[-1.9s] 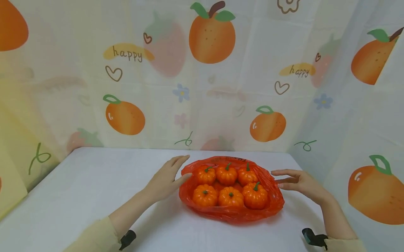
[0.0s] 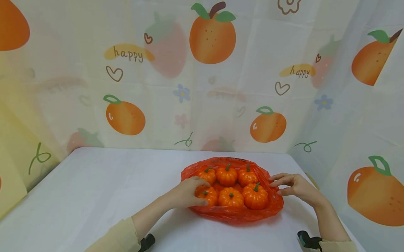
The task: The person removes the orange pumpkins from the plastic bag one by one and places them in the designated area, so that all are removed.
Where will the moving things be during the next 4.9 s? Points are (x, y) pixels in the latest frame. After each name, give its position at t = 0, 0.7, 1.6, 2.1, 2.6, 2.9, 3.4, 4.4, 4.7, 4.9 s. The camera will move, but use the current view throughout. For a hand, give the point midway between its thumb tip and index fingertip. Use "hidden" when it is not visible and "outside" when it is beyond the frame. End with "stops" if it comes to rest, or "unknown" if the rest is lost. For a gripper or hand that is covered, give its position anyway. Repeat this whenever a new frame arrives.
small orange pumpkin: (206, 197) (206, 197) (206, 193) (205, 184) (194, 168) (182, 159) (167, 154) (155, 161) (155, 165) (154, 167)
left hand: (205, 194) (205, 196) (204, 192) (203, 183) (193, 167) (181, 158) (165, 152) (153, 157) (153, 162) (152, 164)

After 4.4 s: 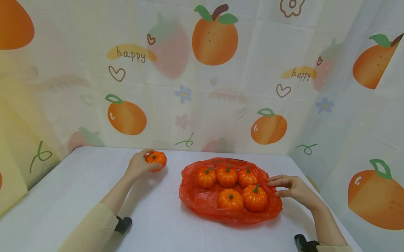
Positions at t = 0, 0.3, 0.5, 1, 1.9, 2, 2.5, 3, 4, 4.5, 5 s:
left hand: (154, 158) (153, 162) (153, 164) (153, 165) (153, 164) (153, 163) (151, 160) (152, 151) (202, 162) (223, 176) (235, 189)

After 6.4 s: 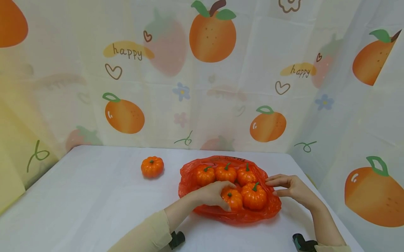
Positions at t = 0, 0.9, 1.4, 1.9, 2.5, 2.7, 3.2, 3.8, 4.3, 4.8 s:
small orange pumpkin: (230, 200) (231, 197) (232, 194) (232, 193) (230, 190) (228, 187) (219, 177) (201, 163) (181, 154) (160, 149)
left hand: (229, 199) (230, 196) (231, 193) (232, 193) (230, 186) (228, 183) (219, 173) (201, 160) (179, 150) (156, 145)

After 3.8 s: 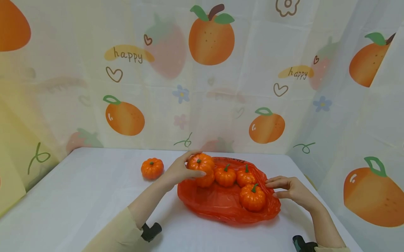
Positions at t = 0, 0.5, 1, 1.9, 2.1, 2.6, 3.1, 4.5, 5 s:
small orange pumpkin: (201, 165) (181, 155) (160, 150) (136, 151) (133, 153) (127, 156) (126, 161) (124, 168) (124, 168)
left hand: (200, 161) (179, 152) (156, 146) (132, 146) (129, 148) (123, 152) (121, 157) (119, 163) (118, 162)

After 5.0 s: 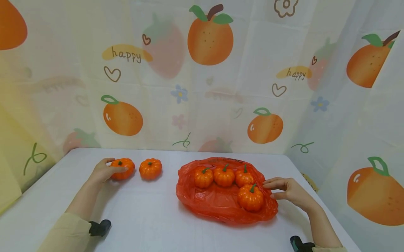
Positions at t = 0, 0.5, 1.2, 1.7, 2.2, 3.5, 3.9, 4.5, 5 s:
left hand: (116, 163) (113, 158) (135, 147) (153, 147) (188, 155) (247, 179) (250, 182) (251, 190) (249, 192)

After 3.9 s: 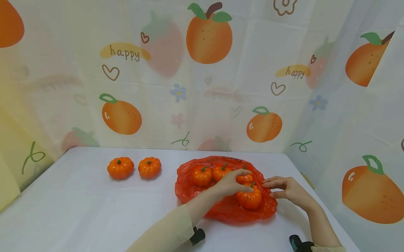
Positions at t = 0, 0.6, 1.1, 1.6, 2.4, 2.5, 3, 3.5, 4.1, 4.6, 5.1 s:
small orange pumpkin: (250, 197) (250, 197) (250, 197) (250, 196) (247, 194) (246, 193) (235, 185) (220, 175) (201, 160) (179, 150) (153, 144)
left hand: (249, 181) (249, 189) (248, 191) (245, 193) (242, 191) (242, 191) (230, 182) (216, 172) (196, 158) (174, 148) (148, 142)

